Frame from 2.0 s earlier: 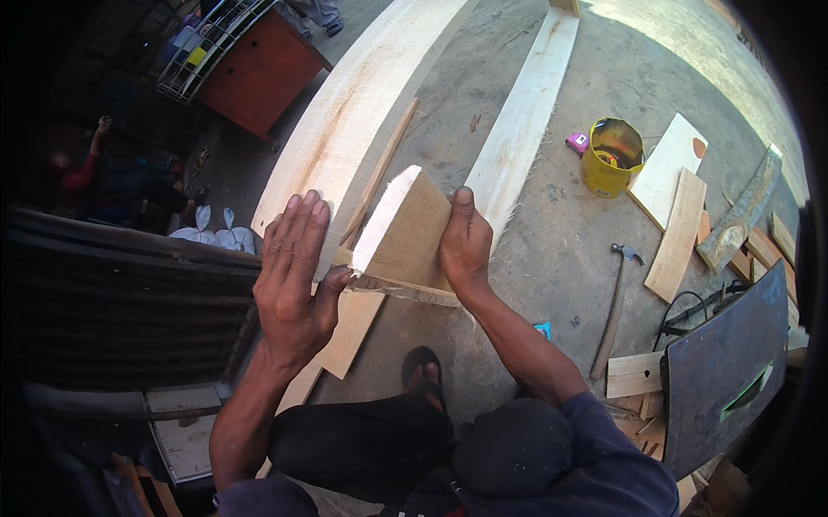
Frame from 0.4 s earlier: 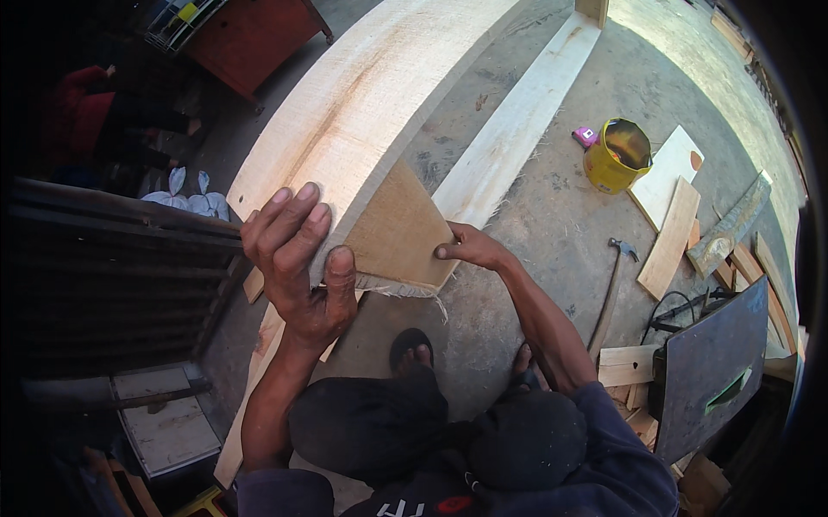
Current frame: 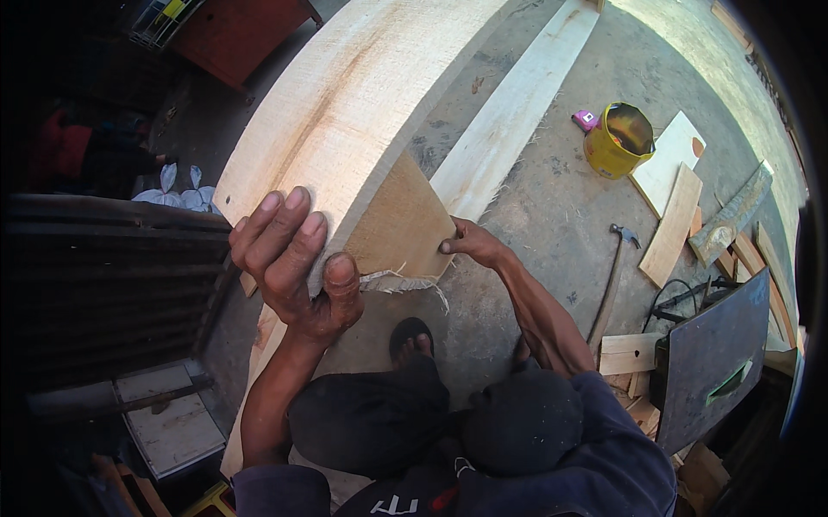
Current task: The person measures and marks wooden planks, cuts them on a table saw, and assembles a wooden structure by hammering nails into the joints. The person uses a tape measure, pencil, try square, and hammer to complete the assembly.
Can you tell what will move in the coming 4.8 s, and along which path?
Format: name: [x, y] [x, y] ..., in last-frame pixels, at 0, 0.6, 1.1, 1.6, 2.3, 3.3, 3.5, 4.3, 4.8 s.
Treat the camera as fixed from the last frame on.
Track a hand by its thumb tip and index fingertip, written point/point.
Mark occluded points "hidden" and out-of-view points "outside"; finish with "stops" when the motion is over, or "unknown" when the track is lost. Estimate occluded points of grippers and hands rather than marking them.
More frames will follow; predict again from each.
long wooden plank frame: [369, 103] [375, 101] [372, 107] [364, 102] [366, 110] [358, 113] [352, 111] [381, 67] [384, 54]
claw hammer with wooden handle: [612, 278] [615, 266] [517, 218] [507, 196] [481, 190] [497, 224] [499, 203] [473, 131] [495, 194]
left hand: [349, 265]/[323, 227] [341, 281]/[317, 248] [339, 278]/[313, 247] [336, 275]/[308, 244] [325, 282]/[299, 249] [325, 286]/[297, 251] [326, 280]/[297, 247] [318, 278]/[293, 243] [324, 273]/[301, 247]
right hand: [437, 249]/[426, 227] [594, 297]/[617, 293] [536, 256]/[541, 234] [523, 236]/[526, 214] [510, 206]/[494, 187] [515, 281]/[521, 253] [516, 269]/[523, 242] [508, 188]/[493, 155] [509, 263]/[524, 220]

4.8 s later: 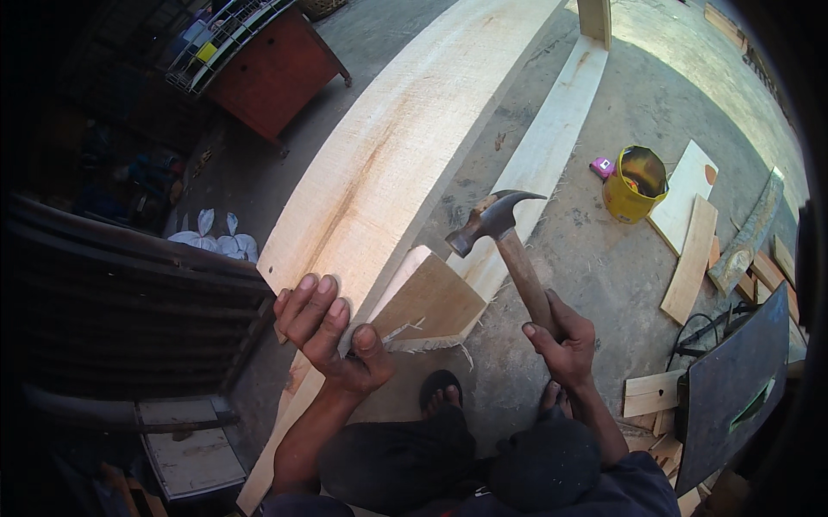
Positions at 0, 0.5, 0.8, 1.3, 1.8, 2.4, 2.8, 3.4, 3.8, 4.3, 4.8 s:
long wooden plank frame: [414, 136] [419, 132] [419, 128] [419, 126] [421, 123] [468, 113] [460, 136] [456, 141] [450, 133] [432, 157] [451, 118]
claw hammer with wooden handle: [515, 258] [536, 281] [499, 289] [490, 283] [507, 280] [563, 308] stops
yellow bucket: [635, 185] [635, 185] [635, 185] [635, 185] [635, 185] [638, 183] [612, 279] [610, 293] stops
left hand: [366, 331]/[346, 308] [365, 325]/[345, 307] [360, 325]/[342, 305] [362, 323]/[341, 306] [359, 324]/[340, 306] [352, 343]/[332, 315] [345, 343]/[323, 310] [343, 338]/[321, 303] [350, 339]/[326, 305] [376, 346]/[349, 306] [423, 506]/[435, 464]
right hand: [531, 317]/[545, 277] [522, 329]/[540, 296] [499, 322]/[512, 296] [494, 323]/[507, 293] [504, 317]/[520, 286] [626, 205]/[632, 187] [601, 319]/[601, 308] [603, 298]/[605, 294] [598, 283]/[597, 283] [600, 283]/[600, 281] [633, 284]/[641, 282]

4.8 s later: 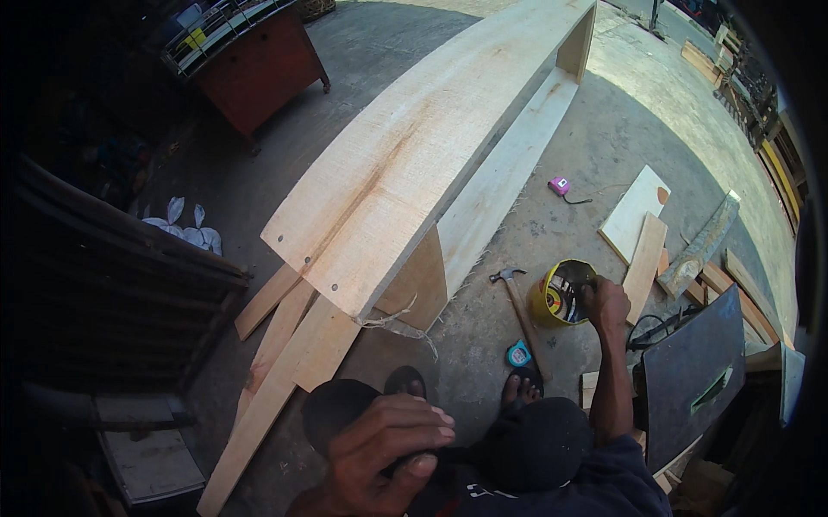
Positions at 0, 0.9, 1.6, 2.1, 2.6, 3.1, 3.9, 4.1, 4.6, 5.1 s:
claw hammer with wooden handle: [519, 313] [519, 313] [521, 307] [522, 310] [580, 127] [485, 169] [761, 143] [544, 100] [641, 103] [570, 226]
steel nail: hidden [511, 337] [470, 287] [405, 193] [398, 182] [396, 190] [394, 205] stops
left hand: [434, 459]/[437, 419] [516, 357]/[510, 327] [444, 304]/[435, 284] [416, 192]/[396, 191] [410, 194]/[395, 188] [413, 205]/[401, 196] [331, 195]/[332, 165] [330, 192]/[331, 165] [404, 255]/[404, 238] [431, 275]/[427, 275]
right hand: [587, 285]/[594, 284] [523, 331]/[519, 324] [522, 345]/[535, 331] [529, 355]/[543, 343] [596, 284]/[614, 220] [619, 279]/[602, 180] [752, 121]/[713, 94] [671, 225]/[660, 169] [671, 274]/[658, 228] [615, 297]/[595, 280]

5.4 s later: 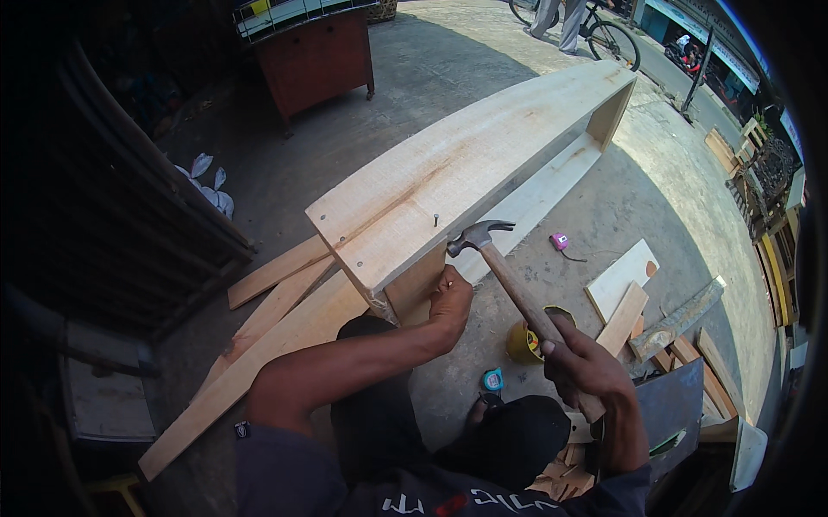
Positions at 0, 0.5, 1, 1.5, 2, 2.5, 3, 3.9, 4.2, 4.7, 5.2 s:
claw hammer with wooden handle: [511, 287] [632, 119] [556, 175] [503, 261] [511, 252] [499, 210] [531, 215] [487, 237] [470, 268] [560, 245] [481, 245]
steel nail: hidden hidden hidden hidden hidden hidden [487, 328] [395, 233] [392, 238] [388, 249] [388, 249]
left hand: [427, 288]/[436, 295] [430, 290]/[440, 295] [432, 281]/[445, 295] [434, 286]/[441, 290] [444, 291]/[447, 293] [472, 266]/[511, 260] [489, 330]/[498, 324] [398, 245]/[394, 235] [397, 251]/[394, 239] [402, 277]/[377, 238] [392, 291]/[368, 247]
right hand: [549, 341]/[542, 330] [622, 284]/[635, 234] [607, 299]/[618, 250] [565, 343]/[576, 295] [553, 343]/[567, 302] [493, 325]/[512, 305] [490, 330]/[502, 328] [533, 352]/[552, 288] [548, 371]/[559, 296] [582, 326]/[588, 293] [477, 247]/[473, 253]

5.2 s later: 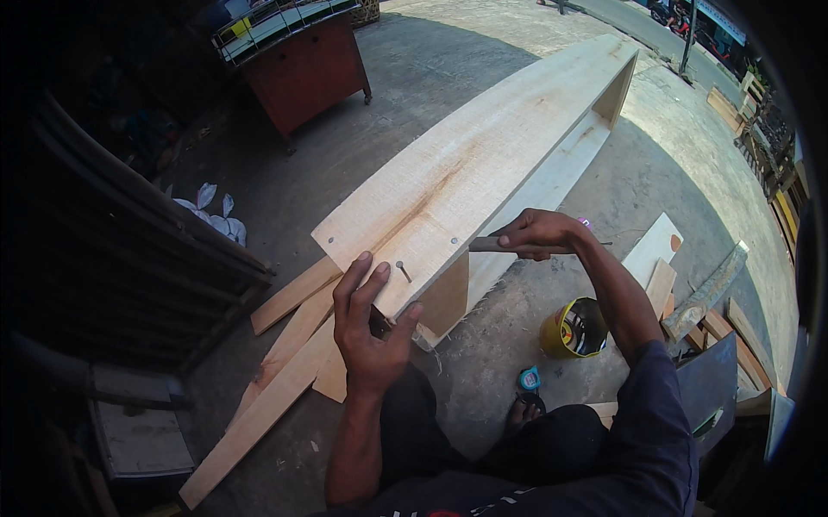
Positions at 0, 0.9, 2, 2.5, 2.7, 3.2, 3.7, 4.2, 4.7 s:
long wooden plank frame: [479, 168] [479, 168] [479, 168] [479, 168] [479, 168] [479, 168] [479, 168] [479, 168] [507, 145]
claw hammer with wooden handle: [505, 244] [586, 196] [729, 71] [494, 264] [517, 247] [679, 116] [522, 245] [512, 271] [537, 358]
left hand: [418, 310]/[387, 268] [430, 305]/[379, 286] [431, 302]/[380, 288] [432, 300]/[381, 285] [432, 301]/[381, 287] [432, 298]/[381, 285] [432, 299]/[381, 284] [429, 296]/[378, 283] [473, 210]/[436, 168]
right hand: [501, 248]/[497, 253] [645, 312]/[643, 262] [639, 296]/[638, 216] [595, 329]/[590, 267] [603, 327]/[604, 271] [608, 300]/[614, 244] [597, 320]/[607, 262] [578, 338]/[585, 302] [538, 386]/[549, 374]

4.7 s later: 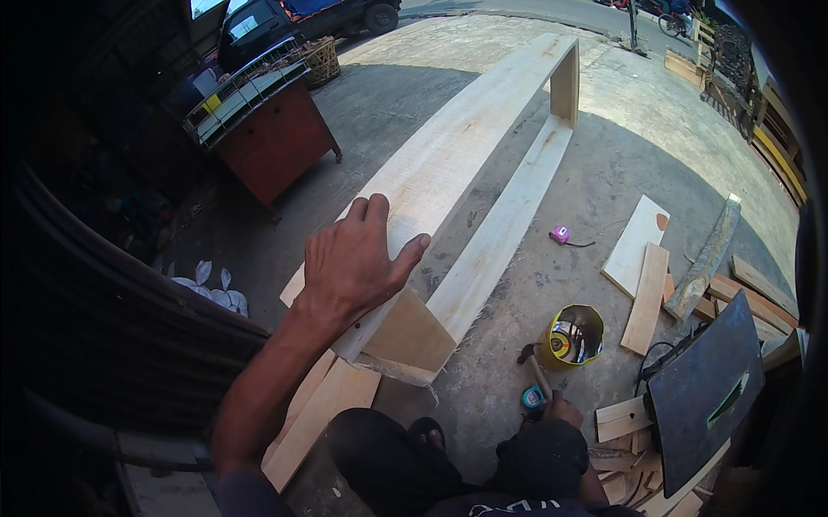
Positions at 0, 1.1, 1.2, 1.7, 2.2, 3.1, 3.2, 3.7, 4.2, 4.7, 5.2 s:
long wooden plank frame: [446, 181] [350, 249] [315, 288] [316, 396] [259, 392] [327, 386] [330, 388] [366, 325] [361, 319] [395, 317] [395, 317]
short wooden board: [411, 333] [284, 446] [306, 443] [375, 368] [402, 334] [426, 287] [429, 299] [461, 261] [480, 255] stops
claw hammer with wooden handle: [538, 375] [549, 380] [549, 380] [549, 380] [549, 380] [549, 380] [549, 380] [549, 380] [549, 380] [540, 374] [562, 307]
steel nail: hidden hidden hidden hidden hidden hidden hidden hidden hidden [425, 276] [453, 169]
left hand: [415, 253]/[376, 222] [156, 353]/[120, 248] [131, 407]/[76, 353] [120, 473]/[127, 469] [314, 516]/[327, 511] [405, 472]/[433, 468] [397, 473]/[425, 470] [375, 472]/[391, 476] [348, 437]/[357, 420] [418, 285]/[418, 264] [467, 170]/[461, 167]
right hand: [545, 402]/[555, 388] [417, 344]/[418, 333] [429, 329]/[428, 321] [463, 216]/[460, 198] [236, 299]/[194, 302] [360, 254]/[306, 280] [363, 263]/[309, 285] [332, 355]/[303, 347] [541, 379]/[540, 360] [553, 408]/[558, 397] [573, 369]/[577, 352]

